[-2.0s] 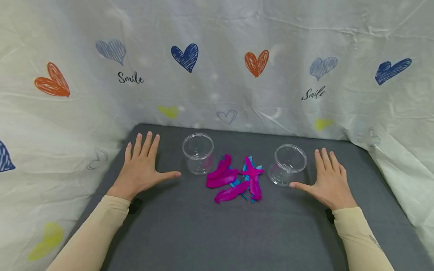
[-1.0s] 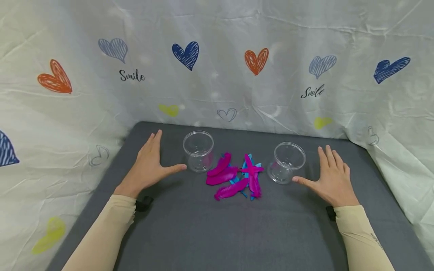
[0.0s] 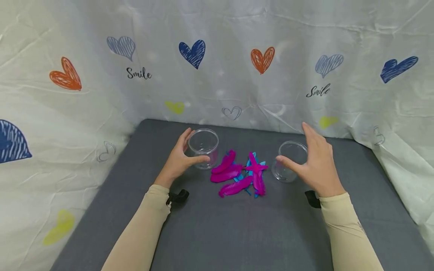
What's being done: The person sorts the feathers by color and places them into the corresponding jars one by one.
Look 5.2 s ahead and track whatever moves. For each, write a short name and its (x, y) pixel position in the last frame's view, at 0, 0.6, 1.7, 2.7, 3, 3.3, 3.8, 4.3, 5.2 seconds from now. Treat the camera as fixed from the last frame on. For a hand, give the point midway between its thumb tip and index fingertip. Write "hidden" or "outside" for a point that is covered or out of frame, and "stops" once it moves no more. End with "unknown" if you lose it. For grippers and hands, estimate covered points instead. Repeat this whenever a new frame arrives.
magenta feather: (225, 162) (225, 162) (224, 165) (228, 155) (223, 137) (217, 131) (205, 140) (202, 148) (207, 157)
right hand: (274, 140) (225, 139) (218, 152) (221, 142) (216, 130) (207, 121) (197, 129) (193, 140) (198, 143)

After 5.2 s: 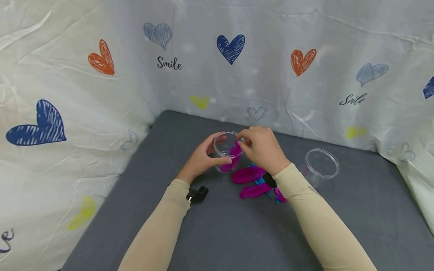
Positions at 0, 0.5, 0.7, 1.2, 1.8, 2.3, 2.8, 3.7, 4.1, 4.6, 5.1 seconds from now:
magenta feather: (248, 175) (248, 175) (248, 175) (248, 175) (249, 175) (249, 175) (251, 173) (267, 146) (253, 134) (237, 142) (231, 149)
right hand: (226, 141) (247, 151) (252, 159) (255, 167) (255, 169) (254, 171) (258, 169) (275, 144) (262, 131) (240, 134) (228, 138)

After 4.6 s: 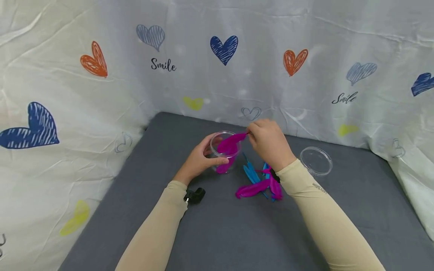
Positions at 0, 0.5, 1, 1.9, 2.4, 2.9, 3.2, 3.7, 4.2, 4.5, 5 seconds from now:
magenta feather: (231, 142) (226, 149) (226, 149) (230, 152) stops
magenta feather: (253, 190) (253, 190) (253, 190) (253, 190) (253, 190) (253, 190) (243, 191) (244, 187) (246, 184) (251, 173) (259, 165)
right hand: (235, 134) (223, 137) (221, 137) (237, 143) (238, 170) (224, 192) (224, 193) (224, 192) (226, 184) (228, 175) (233, 153)

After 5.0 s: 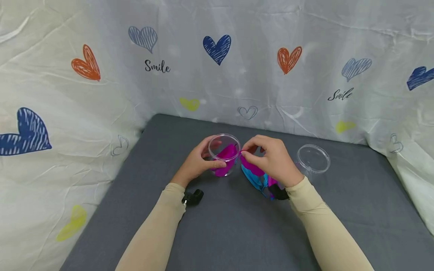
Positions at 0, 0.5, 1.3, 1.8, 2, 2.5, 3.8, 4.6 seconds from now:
magenta feather: (253, 165) (237, 151) (222, 145) (223, 151) (225, 155) (224, 156) (227, 155) hidden
right hand: (229, 153) (217, 138) (204, 133) (208, 143) (210, 147) (217, 149) (244, 169) (240, 167)

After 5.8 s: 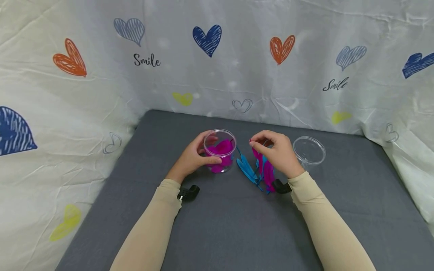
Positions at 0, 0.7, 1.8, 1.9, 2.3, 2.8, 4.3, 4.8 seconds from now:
magenta feather: (257, 152) (235, 136) (223, 145) (222, 146) (223, 147) (223, 147) hidden hidden
right hand: (237, 143) (215, 127) (205, 137) (205, 137) (208, 139) (211, 138) (249, 181) (250, 180)

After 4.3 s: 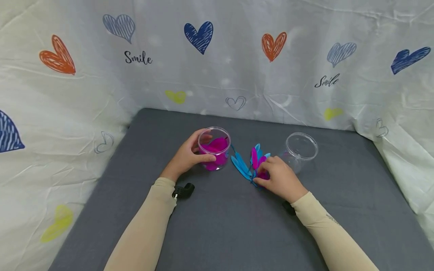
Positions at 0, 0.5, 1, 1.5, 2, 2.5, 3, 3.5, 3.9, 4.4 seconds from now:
magenta feather: (255, 160) (255, 160) (249, 162) (242, 145) (217, 139) (215, 142) (215, 145) hidden hidden hidden
right hand: (243, 178) (244, 178) (251, 169) (250, 154) (229, 141) (219, 138) (212, 141) (223, 144) (236, 162) (254, 187)

